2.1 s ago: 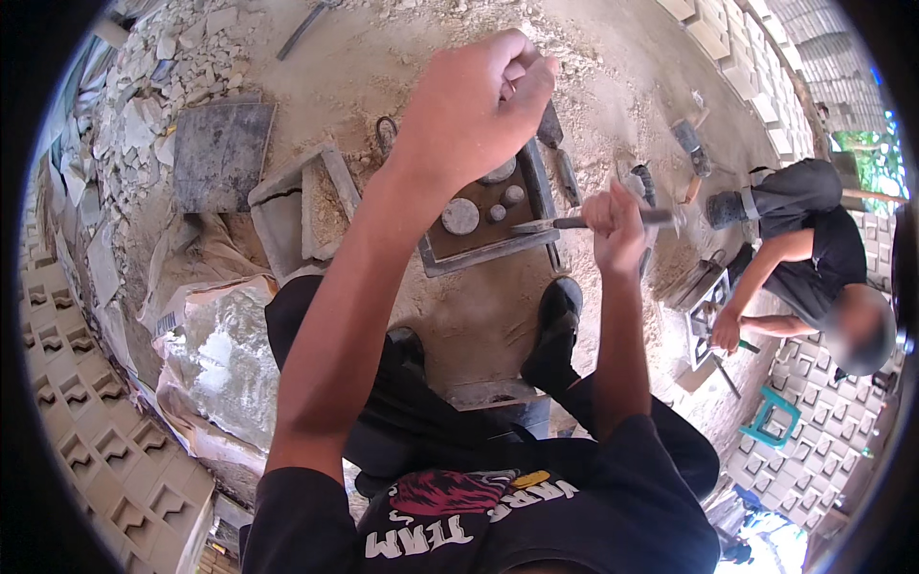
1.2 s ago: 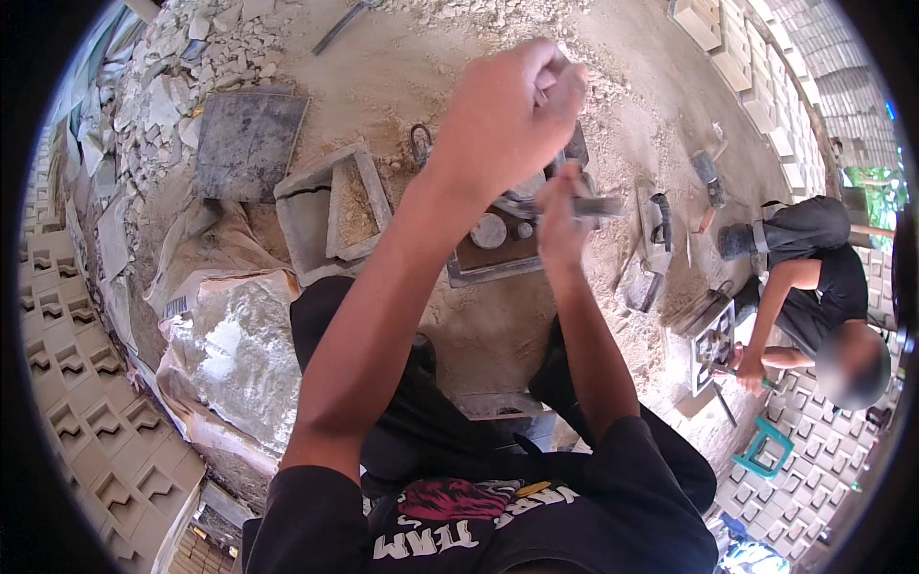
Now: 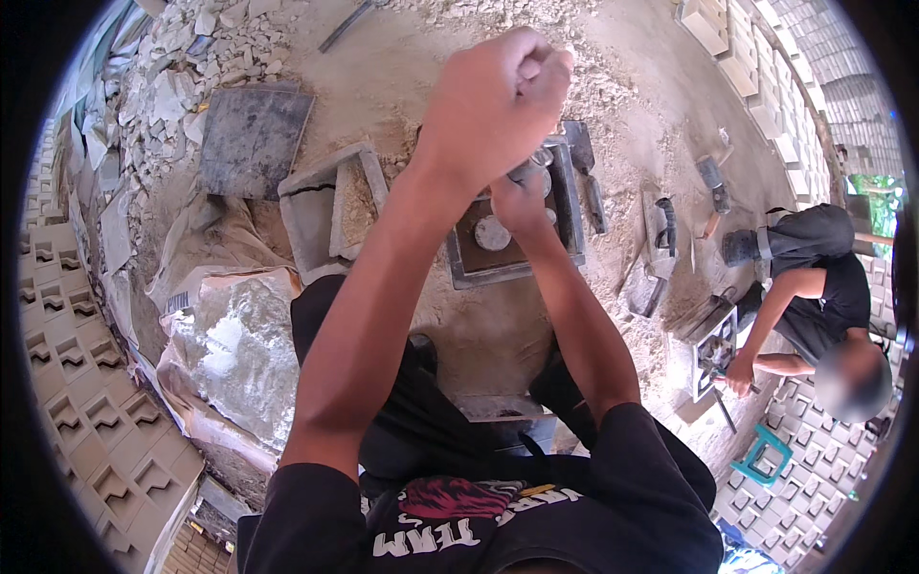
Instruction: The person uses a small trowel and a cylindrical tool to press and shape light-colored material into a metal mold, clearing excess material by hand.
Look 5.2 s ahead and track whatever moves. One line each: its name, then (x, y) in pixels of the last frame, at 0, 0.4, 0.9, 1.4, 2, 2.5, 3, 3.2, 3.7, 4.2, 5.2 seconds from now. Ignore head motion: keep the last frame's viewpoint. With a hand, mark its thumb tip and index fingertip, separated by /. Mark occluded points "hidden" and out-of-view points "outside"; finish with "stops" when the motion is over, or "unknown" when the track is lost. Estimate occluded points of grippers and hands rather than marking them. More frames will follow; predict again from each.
small metal tamping hammer: (517, 175) (522, 200) (525, 212) (543, 195) (525, 192) (546, 183) (531, 191) (510, 187) (504, 202) (511, 218) (500, 226)
left hand: (573, 64)/(550, 75) (580, 69)/(555, 77) (572, 61)/(542, 74) (557, 53)/(532, 68) (543, 39)/(522, 50) (543, 40)/(523, 53) (547, 42)/(528, 59) (550, 42)/(531, 58) (554, 42)/(534, 57) (534, 32)/(519, 47) (531, 38)/(507, 53)
right hand: (481, 157)/(473, 172) (486, 164)/(474, 178) (489, 170)/(492, 205) (503, 159)/(506, 201) (488, 152)/(485, 184) (503, 143)/(497, 178) (492, 169)/(496, 193) (498, 172)/(497, 191) (494, 180)/(488, 195) (484, 197)/(500, 221) (480, 231)/(515, 235)

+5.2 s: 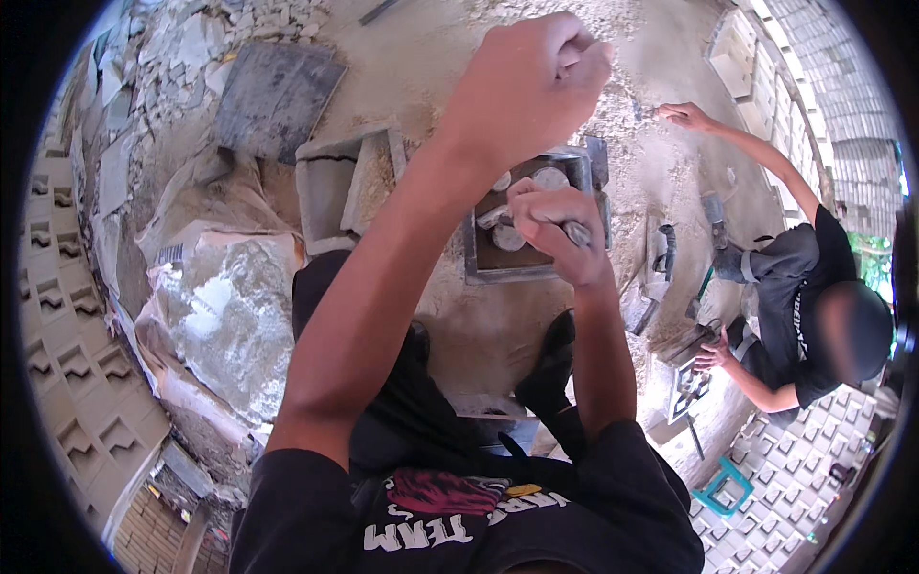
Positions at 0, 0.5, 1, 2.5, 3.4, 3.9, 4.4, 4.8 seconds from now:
small metal tamping hammer: (528, 222) (530, 240) (542, 233) (526, 190) (521, 129) (552, 132) (552, 145) (581, 170)
left hand: (600, 54)/(570, 62) (602, 59)/(573, 65) (606, 54)/(582, 61) (603, 46)/(578, 58) (561, 0)/(553, 30) outside/(550, 3) outside/(578, 20) (584, 5)/(583, 29)
right hand: (510, 224)/(540, 233) (504, 253)/(536, 256) (537, 194)/(541, 235) (516, 153)/(512, 187) (519, 80)/(515, 115) (563, 104)/(560, 113) (563, 121)/(572, 124) (593, 139)/(589, 141)

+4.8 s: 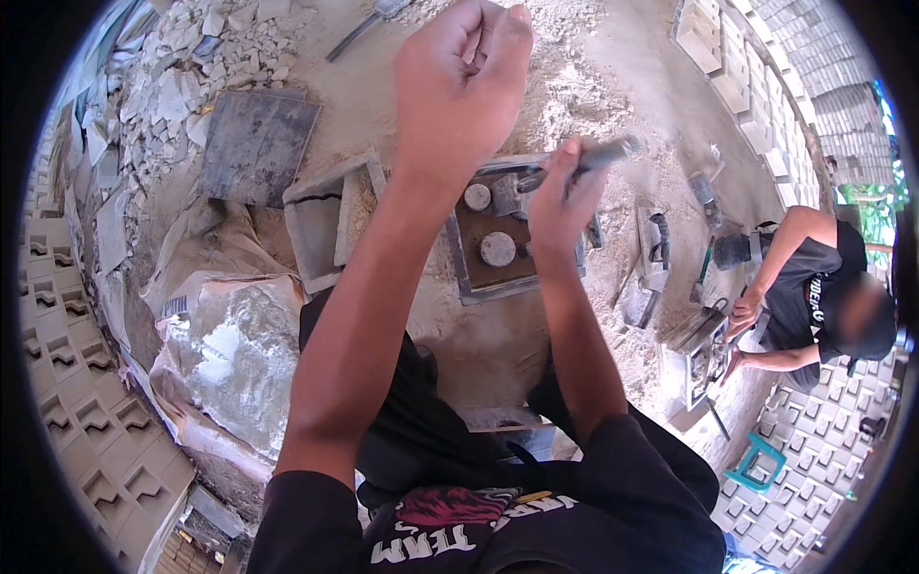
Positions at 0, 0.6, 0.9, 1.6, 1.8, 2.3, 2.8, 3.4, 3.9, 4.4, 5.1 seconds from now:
small metal tamping hammer: (553, 175) (562, 196) (550, 208) (580, 218) (564, 207) (556, 221) (573, 206) (574, 190) (559, 181) (560, 192) (541, 205)
left hand: (515, 16)/(522, 38) (548, 33)/(549, 56) (558, 44)/(552, 68) (562, 56)/(553, 85) (565, 58)/(551, 86) (602, 82)/(588, 102) (573, 77)/(558, 98) (534, 153)/(519, 150) (519, 238)/(503, 224) (519, 243)/(509, 228) (519, 238)/(510, 221)
right hand: (559, 143)/(557, 145) (565, 166)/(551, 186) (553, 184)/(545, 203) (590, 171)/(579, 206) (584, 163)/(568, 199) (572, 180)/(556, 212) (555, 198)/(566, 217) (561, 169)/(562, 180) (547, 168)/(541, 181) (555, 173)/(545, 195) (534, 183)/(528, 193)

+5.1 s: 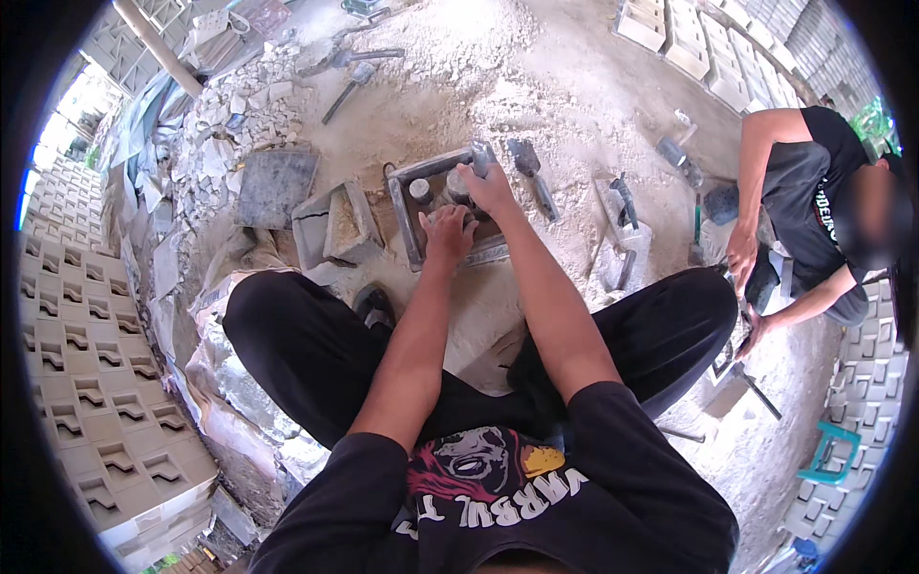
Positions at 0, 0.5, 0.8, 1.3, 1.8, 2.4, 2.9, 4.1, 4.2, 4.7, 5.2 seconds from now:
small metal tamping hammer: (475, 187) (478, 184) (470, 176) (480, 178) (467, 166) (468, 161) (486, 177) (457, 149) (455, 149) (465, 188) (465, 172)
left hand: (474, 225)/(465, 212) (477, 228)/(470, 217) (461, 211)/(453, 203) (438, 186)/(435, 180) (467, 175)/(462, 164) (484, 129)/(479, 157) (521, 149)/(506, 171) (462, 97)/(469, 131) (458, 102)/(465, 134) (480, 149)/(479, 176) (478, 127)/(473, 156)
right hand: (460, 167)/(465, 180) (459, 155)/(469, 180) (450, 144)/(465, 169) (462, 137)/(475, 156) (443, 137)/(482, 138) (547, 140)/(565, 136) (573, 133)/(586, 128) (560, 146)/(576, 139) (560, 146)/(576, 139) (556, 146)/(571, 138) (559, 160)/(581, 152)

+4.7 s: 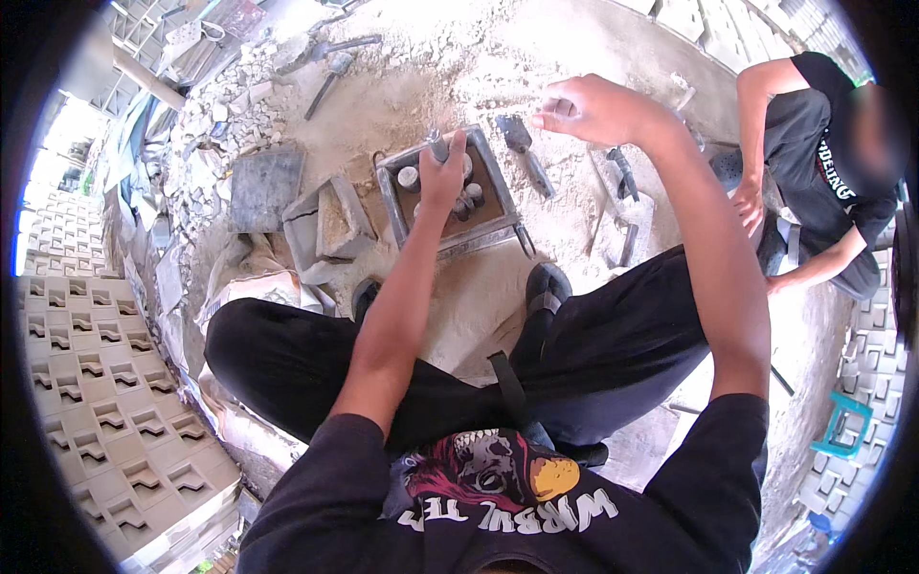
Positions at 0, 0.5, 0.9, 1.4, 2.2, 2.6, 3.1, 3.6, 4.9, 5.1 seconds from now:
small metal tamping hammer: (448, 172) (447, 156) (416, 175) (437, 180) (442, 180) (425, 151) (437, 147) (431, 140) (429, 157) (432, 158)
left hand: (460, 131)/(461, 159) (455, 108)/(453, 139) (430, 129)/(431, 155) (454, 142)/(448, 170) (448, 143)/(451, 175) (436, 116)/(437, 152) (424, 79)/(404, 81) (337, 167)/(322, 159) (345, 169)/(333, 159) (351, 165)/(340, 157)
right hand: (537, 121)/(555, 110) (542, 135)/(567, 124) (532, 130)/(554, 120) (532, 139)/(550, 130) (515, 137)/(542, 126) (509, 143)/(531, 134) (409, 112)/(424, 132) (408, 86)/(419, 115) (402, 137)/(415, 154) (407, 135)/(416, 151)

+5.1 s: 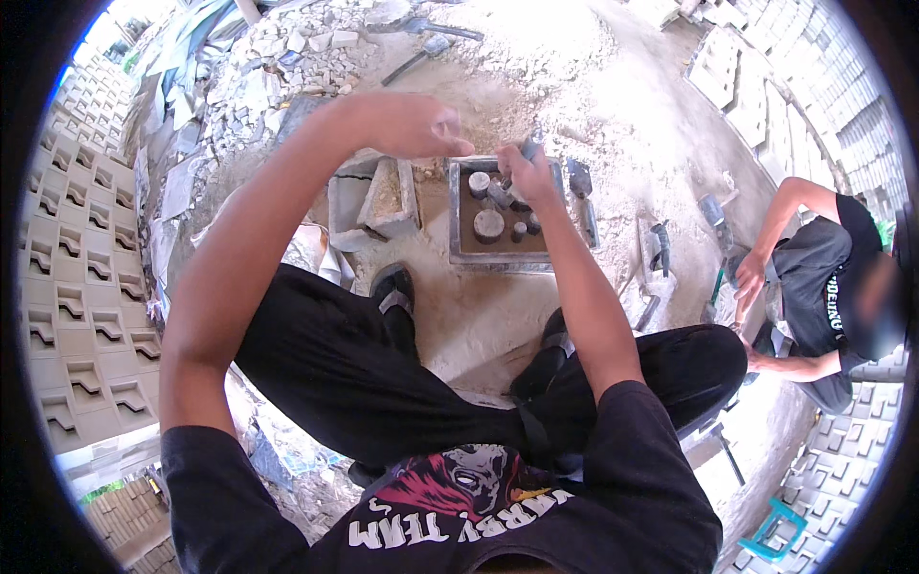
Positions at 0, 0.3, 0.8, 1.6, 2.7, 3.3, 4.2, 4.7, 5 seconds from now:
small metal tamping hammer: (514, 174) (505, 173) (487, 170) (518, 177) (570, 183) (554, 137) (505, 141) (517, 143) (515, 146)
left hand: (469, 153)/(447, 138) (465, 154)/(447, 140) (473, 154)/(451, 138) (485, 157)/(464, 142) (493, 158)/(472, 145) (481, 154)/(455, 145) (474, 164)/(452, 156) stops
right hand: (499, 143)/(501, 161) (489, 146)/(493, 165) (463, 144)/(468, 156) (504, 154)/(513, 157) (586, 128)/(575, 150) (551, 92)/(544, 108) (494, 111)/(495, 128) (502, 111)/(505, 120) (506, 108)/(504, 120)

